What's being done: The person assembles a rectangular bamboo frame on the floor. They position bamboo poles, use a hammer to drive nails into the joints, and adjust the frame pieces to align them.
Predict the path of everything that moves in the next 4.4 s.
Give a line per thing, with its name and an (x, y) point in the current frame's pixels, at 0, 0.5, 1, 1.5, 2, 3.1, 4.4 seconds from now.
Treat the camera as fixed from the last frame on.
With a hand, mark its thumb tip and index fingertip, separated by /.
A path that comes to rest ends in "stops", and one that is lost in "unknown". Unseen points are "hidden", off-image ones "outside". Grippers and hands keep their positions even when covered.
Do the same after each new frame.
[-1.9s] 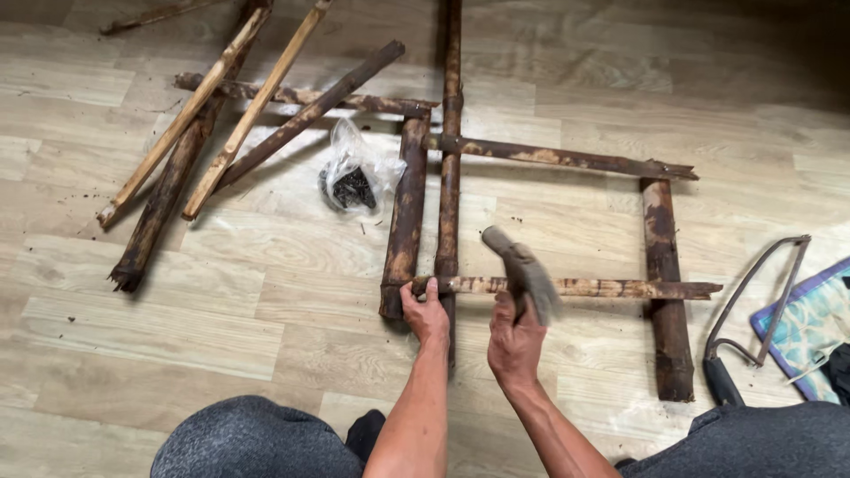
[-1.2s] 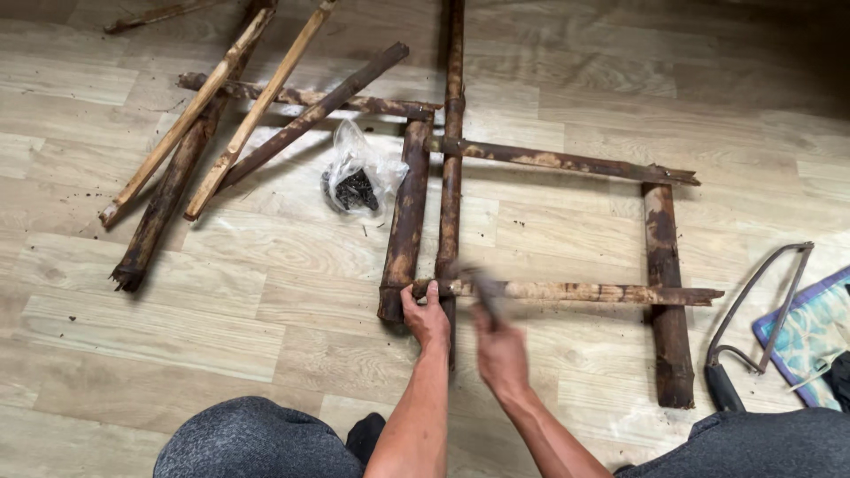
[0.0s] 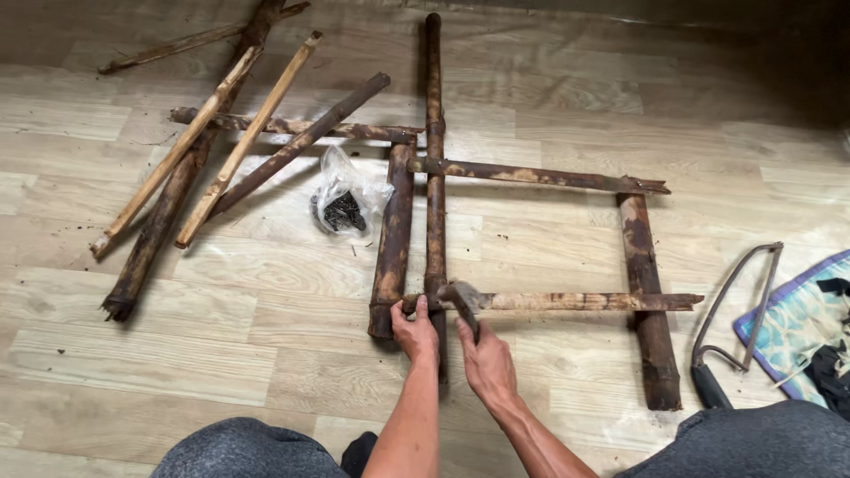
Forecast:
claw hammer: (469, 316) (462, 321) (476, 315) (516, 309) (515, 317) (513, 309) (508, 311)
pale mottled bamboo slat: (552, 303) (549, 307) (552, 299) (549, 304) (549, 316) (554, 323) (554, 324)
right hand: (458, 318)/(470, 333) (456, 328)/(470, 338) (468, 318)/(471, 345) (507, 318)/(516, 325) (506, 324)/(513, 334) (503, 312)/(502, 327) (497, 314)/(499, 322)

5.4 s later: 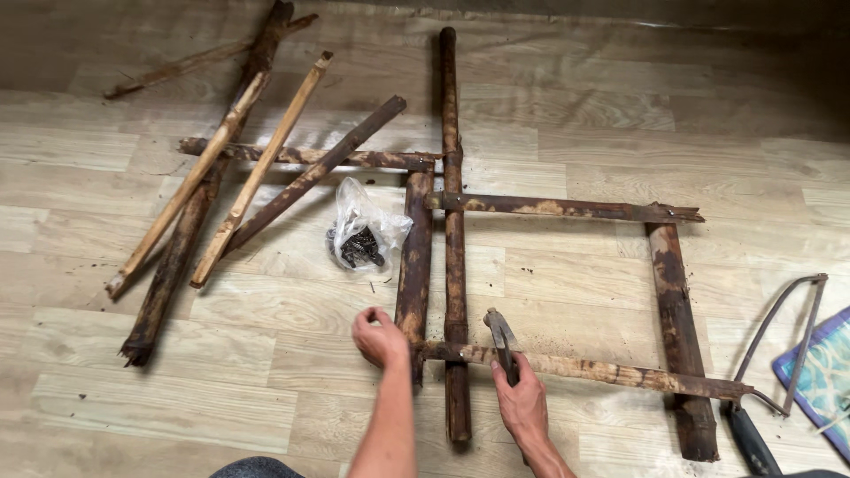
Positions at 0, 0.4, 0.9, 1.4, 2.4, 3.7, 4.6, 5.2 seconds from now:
claw hammer: (506, 356) (508, 354) (526, 356) (623, 379) (707, 409) (704, 403) (725, 413) (729, 405)
pale mottled bamboo slat: (582, 369) (582, 369) (582, 369) (582, 369) (582, 369) (546, 360) (544, 357) (551, 359)
left hand: (379, 310)/(374, 311) (378, 294)/(369, 298) (412, 285)/(405, 288) (565, 316)/(564, 310) (670, 401)/(659, 397) (656, 370)/(648, 368) (678, 364)/(671, 360) (685, 377)/(676, 370)
right hand: (495, 365)/(502, 365) (498, 359)/(510, 352) (515, 358)/(521, 356) (609, 376)/(605, 388) (697, 409)/(687, 418) (684, 401)/(691, 402) (706, 408)/(704, 412) (724, 406)/(715, 412)

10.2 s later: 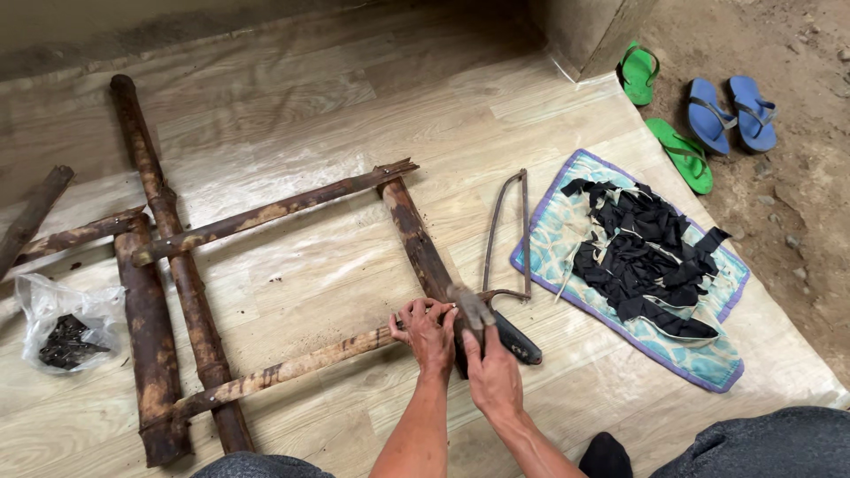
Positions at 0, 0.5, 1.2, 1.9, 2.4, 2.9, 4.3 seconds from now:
claw hammer: (475, 320) (475, 318) (469, 328) (475, 321) (475, 313) (487, 315) (481, 303)
right hand: (467, 330)/(478, 328) (468, 334)/(481, 326) (463, 339)/(476, 341) (471, 332)/(482, 331) (465, 327)/(472, 316) (479, 321)/(488, 323) (471, 318)/(487, 305)

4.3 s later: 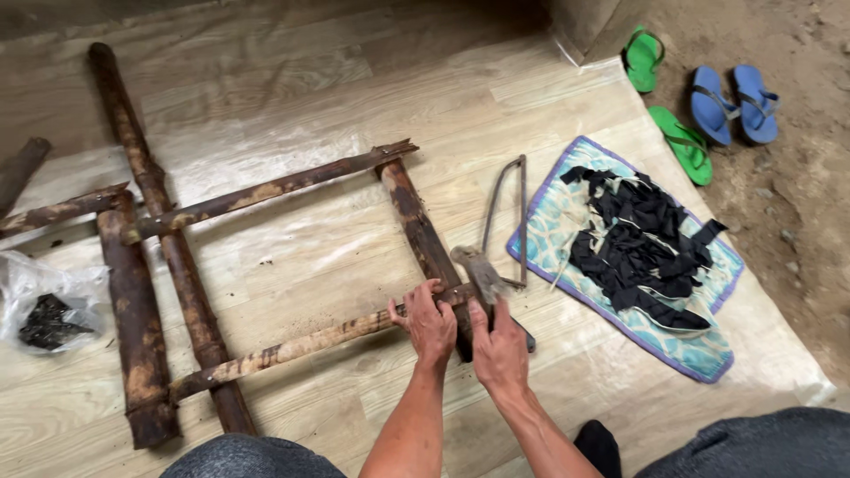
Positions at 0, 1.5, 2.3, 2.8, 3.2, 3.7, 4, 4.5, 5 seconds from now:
claw hammer: (485, 289) (480, 321) (489, 307) (464, 312) (462, 327) (495, 298) (501, 300) (501, 322) (488, 325)
left hand: (445, 301)/(443, 286) (443, 304)/(447, 288) (442, 303)/(448, 289) (448, 309)/(434, 284) (436, 307)/(425, 294) (437, 300)/(421, 295) stops
right hand: (475, 304)/(490, 292) (474, 333)/(484, 323) (476, 317)/(483, 317) (469, 328)/(475, 312) (458, 334)/(471, 317) (494, 307)/(499, 309) (497, 306)/(497, 308) (488, 335)/(502, 333) (474, 342)/(495, 334)

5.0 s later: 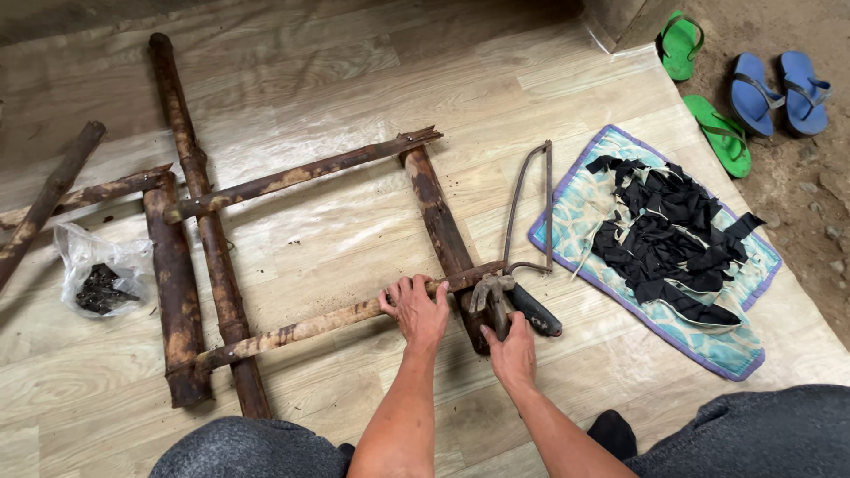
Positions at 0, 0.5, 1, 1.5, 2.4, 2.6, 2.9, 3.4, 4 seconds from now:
claw hammer: (498, 312) (497, 310) (467, 310) (466, 312) (488, 300) (478, 300) (472, 302) (447, 306) (332, 332)
pale mottled bamboo slat: (351, 315) (350, 315) (344, 319) (350, 324) (348, 323) (355, 320) (372, 323) (369, 321) (357, 326)
left hand: (444, 284)/(428, 283) (444, 286)/(430, 283) (437, 288)/(434, 285) (438, 289)/(435, 286) (438, 289)/(432, 285) (444, 294)/(427, 279) (445, 314)/(437, 293) (402, 317)/(393, 308) (230, 322)/(226, 321)
right hand: (484, 328)/(505, 321) (483, 327)/(502, 323) (466, 322)/(479, 315) (468, 326)/(481, 318) (475, 298)/(481, 298) (465, 301)/(474, 303) (460, 305)/(470, 300) (438, 317)/(446, 309) (325, 350)/(343, 329)

